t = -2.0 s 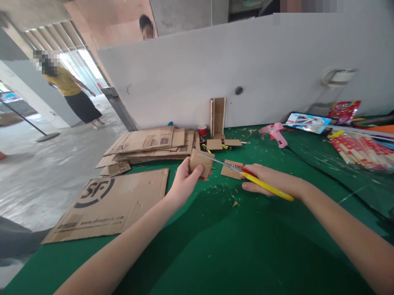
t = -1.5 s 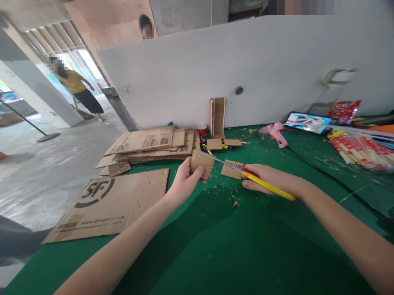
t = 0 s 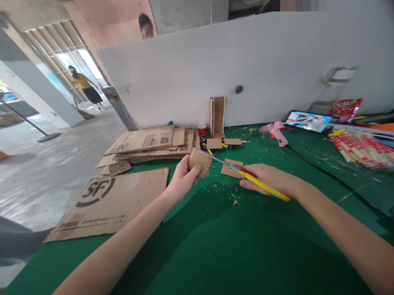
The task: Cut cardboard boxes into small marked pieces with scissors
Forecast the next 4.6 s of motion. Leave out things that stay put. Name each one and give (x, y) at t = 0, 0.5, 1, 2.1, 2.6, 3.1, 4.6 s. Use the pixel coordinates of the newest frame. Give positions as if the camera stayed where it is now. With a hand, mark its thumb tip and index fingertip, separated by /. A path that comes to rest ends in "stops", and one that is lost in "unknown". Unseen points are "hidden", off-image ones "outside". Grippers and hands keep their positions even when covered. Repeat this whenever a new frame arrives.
right hand: (239, 185)/(246, 183) (239, 185)/(242, 183) (238, 186)/(246, 184) (236, 186)/(244, 185) (235, 184)/(249, 185) (233, 186)/(244, 185) (229, 184)/(241, 188)

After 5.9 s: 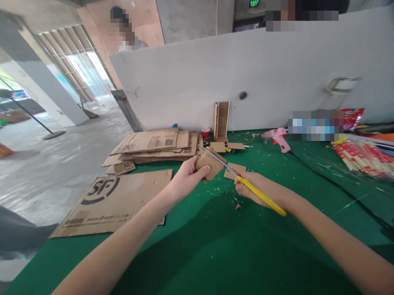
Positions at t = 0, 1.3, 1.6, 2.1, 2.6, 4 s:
yellow and red scissors: (242, 179) (241, 178) (240, 180) (240, 179) (238, 180) (240, 171)
left hand: (214, 166)/(212, 167) (209, 161)/(208, 163) (211, 162)/(208, 163) (211, 162)/(209, 163) (210, 162)/(210, 163) (214, 166)/(214, 165)
right hand: (232, 187)/(241, 190) (231, 186)/(240, 190) (231, 185)/(240, 189) (230, 185)/(241, 191) (229, 185)/(239, 190) (230, 174)/(237, 191)

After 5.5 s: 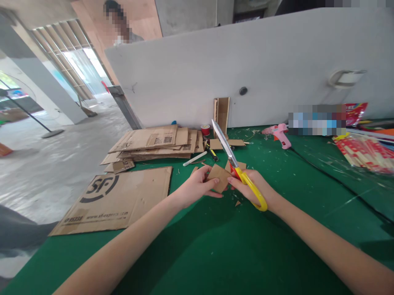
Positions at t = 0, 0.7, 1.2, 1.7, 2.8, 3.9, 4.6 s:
yellow and red scissors: (238, 170) (237, 168) (246, 172) (248, 174) (248, 175) (245, 175) (244, 176)
small cardboard square: (195, 170) (202, 166) (207, 163) (207, 163) (207, 164) (207, 165) (209, 167)
left hand: (221, 179)/(220, 174) (214, 177)/(213, 176) (210, 166)/(206, 165) (211, 167)/(210, 165) (210, 166)/(210, 166) (211, 167)/(209, 168) (211, 169)/(207, 172)
right hand: (227, 179)/(231, 186) (226, 175)/(230, 183) (240, 182)/(238, 176) (243, 184)/(244, 181) (242, 184)/(248, 186) (237, 183)/(248, 186) (236, 185)/(247, 187)

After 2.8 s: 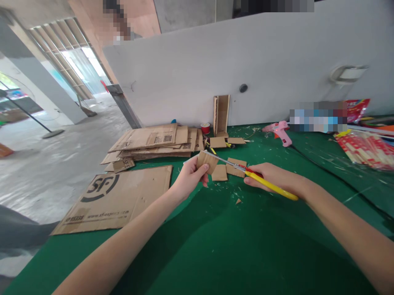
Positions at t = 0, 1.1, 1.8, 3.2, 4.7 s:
small cardboard square: (207, 162) (207, 163) (209, 165) (215, 169) (206, 160)
left hand: (211, 165)/(210, 164) (211, 166)/(209, 166) (212, 167)/(208, 170) (220, 174)/(218, 174) (210, 162)/(205, 160)
right hand: (242, 182)/(249, 184) (238, 182)/(249, 184) (237, 183)/(248, 185) (234, 177)/(248, 184) (239, 180)/(235, 176)

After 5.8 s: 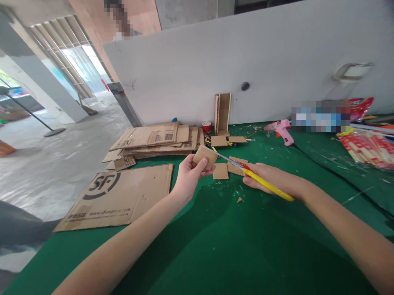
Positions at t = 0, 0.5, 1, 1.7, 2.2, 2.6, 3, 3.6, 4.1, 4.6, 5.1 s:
small cardboard square: (206, 158) (207, 159) (206, 160) (207, 161) (210, 162) (213, 163) (214, 167) (205, 156) stops
left hand: (210, 158)/(205, 159) (211, 159)/(206, 160) (211, 161)/(207, 160) (213, 162)/(209, 160) (214, 163)/(210, 162) (218, 165)/(213, 164) (219, 171)/(217, 164) (213, 158)/(207, 157) (214, 158)/(209, 160) stops
right hand: (241, 180)/(248, 179) (239, 179)/(247, 183) (238, 180)/(247, 183) (236, 179)/(247, 183) (236, 179)/(246, 183) (235, 177)/(252, 185) (237, 172)/(250, 183) (238, 180)/(245, 183) stops

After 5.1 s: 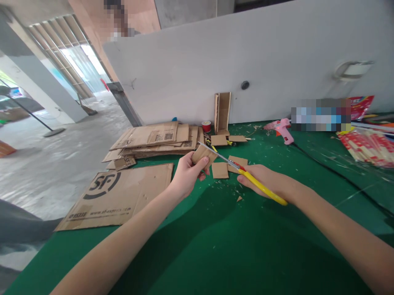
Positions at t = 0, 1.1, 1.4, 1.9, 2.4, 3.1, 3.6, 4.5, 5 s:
yellow and red scissors: (243, 171) (241, 172) (241, 171) (241, 172) (241, 173) (243, 159) (248, 159) (248, 157) (237, 159)
small cardboard square: (204, 157) (205, 158) (205, 157) (207, 158) (209, 160) (209, 158) (219, 168) (215, 165) (215, 164)
cardboard square with red print: (238, 165) (238, 165) (238, 165) (238, 165) (238, 165) (238, 165) (238, 165) (236, 164) (226, 166)
left hand: (212, 157)/(206, 160) (212, 159)/(206, 163) (213, 159)/(205, 162) (214, 160)/(207, 163) (216, 161)/(211, 163) (204, 158)/(208, 157) (214, 174)/(217, 161) (218, 168)/(216, 164) (220, 164)/(217, 166)
right hand: (235, 179)/(247, 184) (233, 178)/(246, 184) (234, 178)/(248, 184) (232, 178)/(246, 184) (232, 178)/(244, 185) (238, 167)/(249, 171) (246, 165)/(259, 165) (244, 165)/(253, 166) (227, 172)/(230, 169)

